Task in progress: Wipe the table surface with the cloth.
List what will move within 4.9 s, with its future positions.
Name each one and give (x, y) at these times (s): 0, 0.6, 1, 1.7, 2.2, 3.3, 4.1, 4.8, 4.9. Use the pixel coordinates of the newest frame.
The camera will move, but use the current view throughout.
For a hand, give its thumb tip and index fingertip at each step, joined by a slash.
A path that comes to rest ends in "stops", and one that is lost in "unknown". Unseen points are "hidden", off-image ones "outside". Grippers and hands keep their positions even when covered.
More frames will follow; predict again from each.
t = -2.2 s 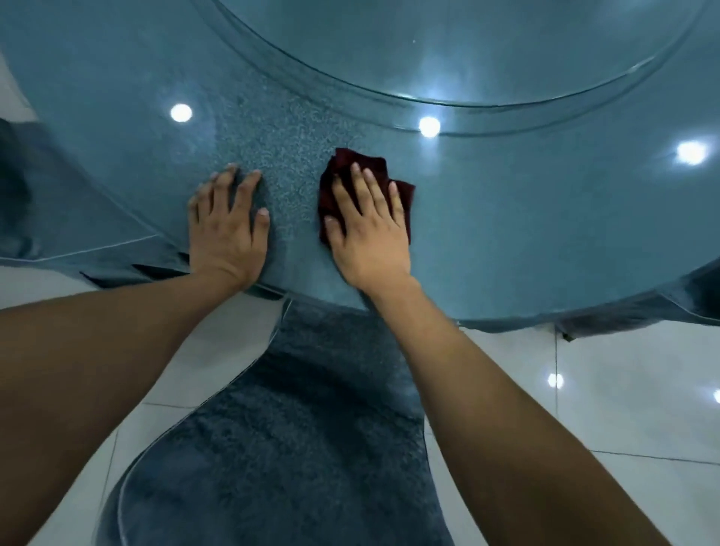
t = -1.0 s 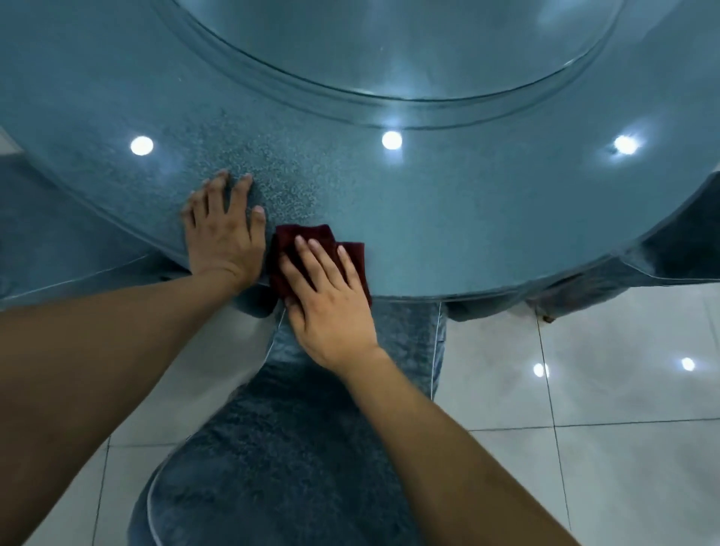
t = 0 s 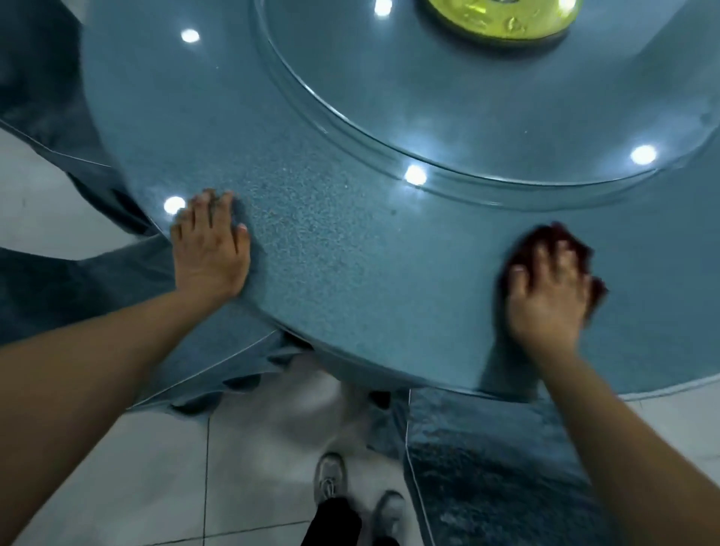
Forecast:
dark red cloth: (554, 270) (292, 202) (508, 245) (477, 312) (368, 312) (351, 185) (230, 176) (193, 199) (167, 179)
left hand: (240, 227)/(226, 202) (225, 220)/(220, 193) (227, 223)/(220, 198) (214, 248)/(217, 240) (217, 196)/(222, 171) (143, 107)/(153, 81) (144, 110)/(164, 87) stops
right hand: (520, 272)/(542, 250) (266, 227)/(268, 193) (478, 240)/(509, 222) (448, 299)/(487, 290) (330, 316)/(362, 290) (322, 172)/(360, 167) (193, 170)/(234, 158) (161, 192)/(200, 179) (131, 175)/(167, 157)

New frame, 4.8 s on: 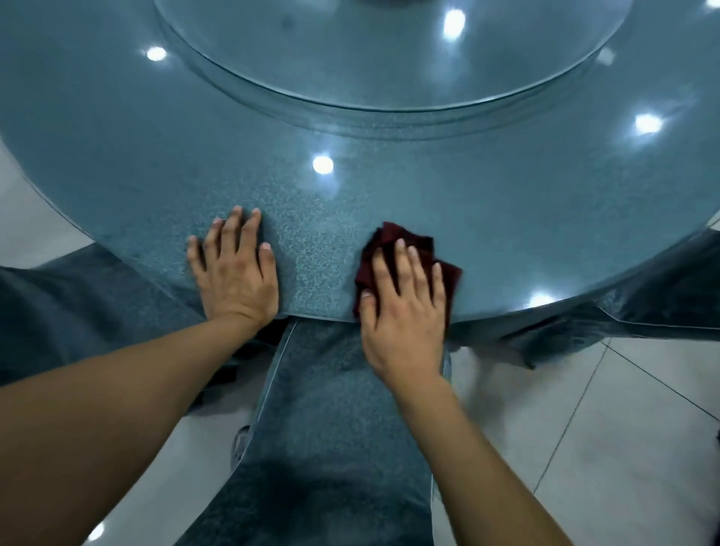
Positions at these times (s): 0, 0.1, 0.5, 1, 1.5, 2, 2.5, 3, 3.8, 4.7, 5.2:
dark red cloth: (405, 272) (368, 278) (438, 235) (417, 189) (184, 137) (282, 156) (331, 223) (211, 229) (196, 193) (193, 120) (102, 82)
left hand: (263, 246)/(252, 216) (263, 247)/(251, 216) (233, 239)/(242, 220) (127, 168)/(123, 144) (123, 172)/(125, 144) (131, 179)/(130, 149) (98, 159)/(113, 132) (95, 150)/(111, 125) (83, 151)/(110, 133) (34, 65)/(54, 48) (32, 63)/(53, 48)
right hand: (372, 293)/(386, 255) (331, 306)/(341, 263) (402, 230)/(436, 210) (387, 183)/(420, 171) (154, 154)/(165, 126) (252, 160)/(286, 140) (301, 218)/(344, 206) (175, 236)/(209, 212) (164, 194)/(207, 176) (167, 113)/(210, 108) (71, 85)/(102, 65)

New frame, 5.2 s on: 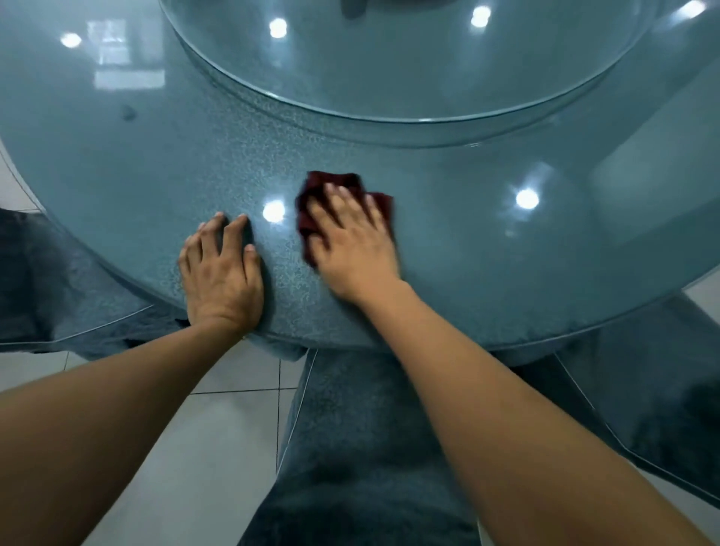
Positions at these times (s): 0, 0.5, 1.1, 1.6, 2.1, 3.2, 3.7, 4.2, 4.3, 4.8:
dark red cloth: (342, 214) (356, 241) (441, 278) (432, 242) (197, 217) (212, 120) (219, 137) (226, 179) (253, 207) (107, 149)
left hand: (248, 248)/(238, 222) (251, 249)/(239, 224) (254, 251)/(242, 226) (207, 269)/(220, 236) (100, 192)/(101, 171) (79, 130)/(85, 110) (84, 139)/(88, 114) (46, 105)/(70, 97) (45, 104)/(64, 87) (48, 106)/(66, 87)
right hand: (316, 238)/(317, 200) (322, 263)/(336, 225) (404, 281)/(437, 258) (395, 245)/(423, 223) (162, 239)/(174, 209) (176, 127)/(202, 109) (189, 136)/(223, 123) (195, 180)/(238, 171) (224, 200)/(271, 196) (74, 153)/(106, 133)

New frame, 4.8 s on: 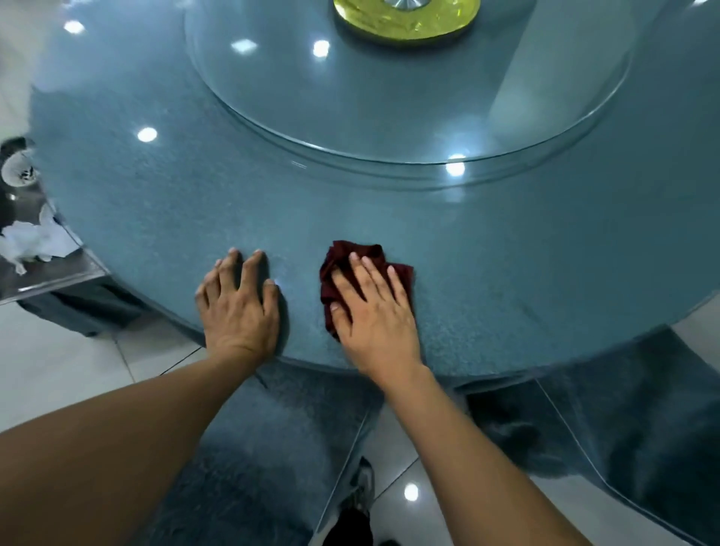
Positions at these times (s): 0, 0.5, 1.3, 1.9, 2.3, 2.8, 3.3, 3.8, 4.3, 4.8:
dark red cloth: (363, 285) (352, 290) (341, 329) (381, 238) (334, 192) (270, 175) (192, 181) (292, 264) (157, 238) (163, 242)
left hand: (269, 282)/(255, 256) (266, 284)/(254, 258) (263, 282)/(255, 258) (208, 262)/(218, 254) (113, 183)/(114, 166) (110, 182)/(115, 166) (108, 176)/(118, 151) stops
right hand: (340, 307)/(341, 273) (322, 307)/(335, 272) (307, 355)/(314, 315) (351, 239)/(379, 218) (308, 184)/(339, 169) (239, 182)/(265, 163) (158, 185)/(187, 163) (262, 259)/(304, 244) (123, 249)/(154, 225) (137, 240)/(176, 226)

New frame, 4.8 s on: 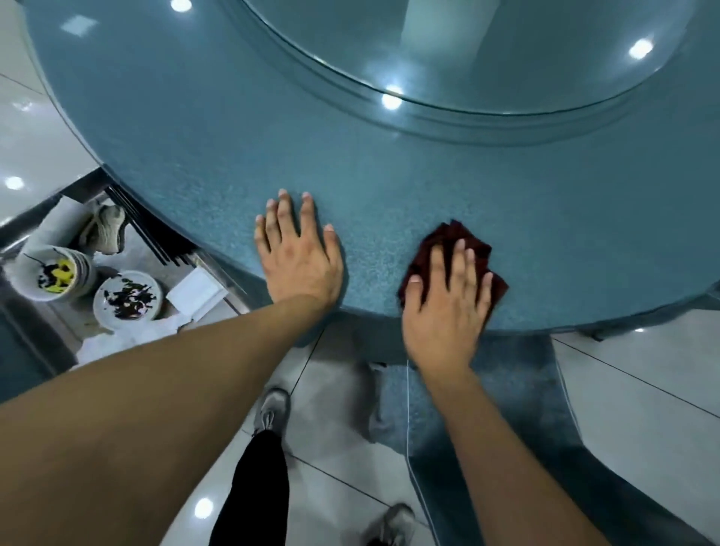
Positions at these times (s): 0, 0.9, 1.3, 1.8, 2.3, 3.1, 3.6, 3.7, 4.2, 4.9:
dark red cloth: (451, 270) (384, 147) (302, 111) (294, 149) (353, 255) (355, 179) (225, 75) (265, 118) (148, 133) (115, 258)
left hand: (323, 229)/(301, 201) (161, 143)/(154, 117) (158, 144)/(153, 118) (151, 147)/(158, 123) (135, 152)/(150, 118) (102, 71)/(114, 56) (92, 71)/(100, 43) (95, 73)/(103, 49) (92, 69)/(107, 65) (58, 245)/(79, 257)
right hand: (419, 280)/(441, 249) (345, 133)/(378, 117) (260, 110)/(282, 84) (243, 139)/(276, 119) (303, 237)/(345, 229) (312, 144)/(352, 147) (169, 58)/(198, 41) (209, 96)/(251, 89) (65, 125)/(119, 106) (79, 288)/(81, 259)

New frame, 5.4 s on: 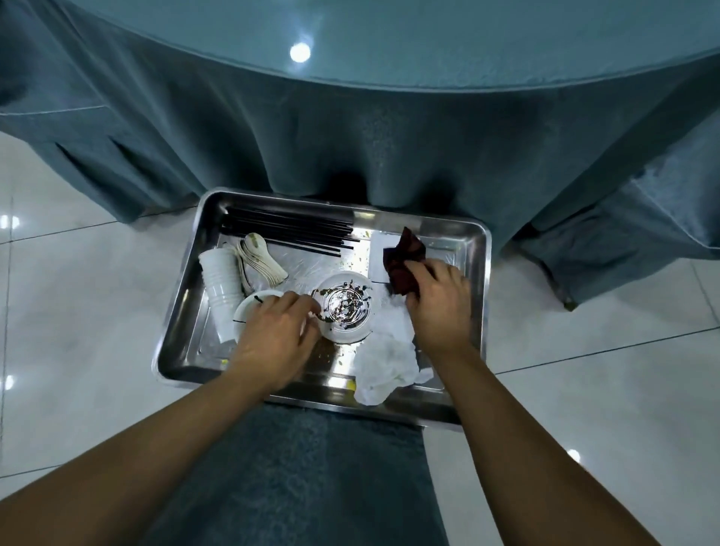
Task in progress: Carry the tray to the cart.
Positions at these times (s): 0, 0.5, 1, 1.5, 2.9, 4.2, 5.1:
stainless steel tray with dishes: (328, 304) (337, 306) (349, 306) (335, 316) outside hidden hidden
left hand: (314, 317)/(315, 309) (203, 293)/(195, 278) (197, 288)/(188, 260) (158, 283)/(148, 267) unknown
right hand: (411, 299)/(411, 265) (445, 306)/(461, 281) (472, 314)/(494, 294) (493, 312)/(514, 298) unknown

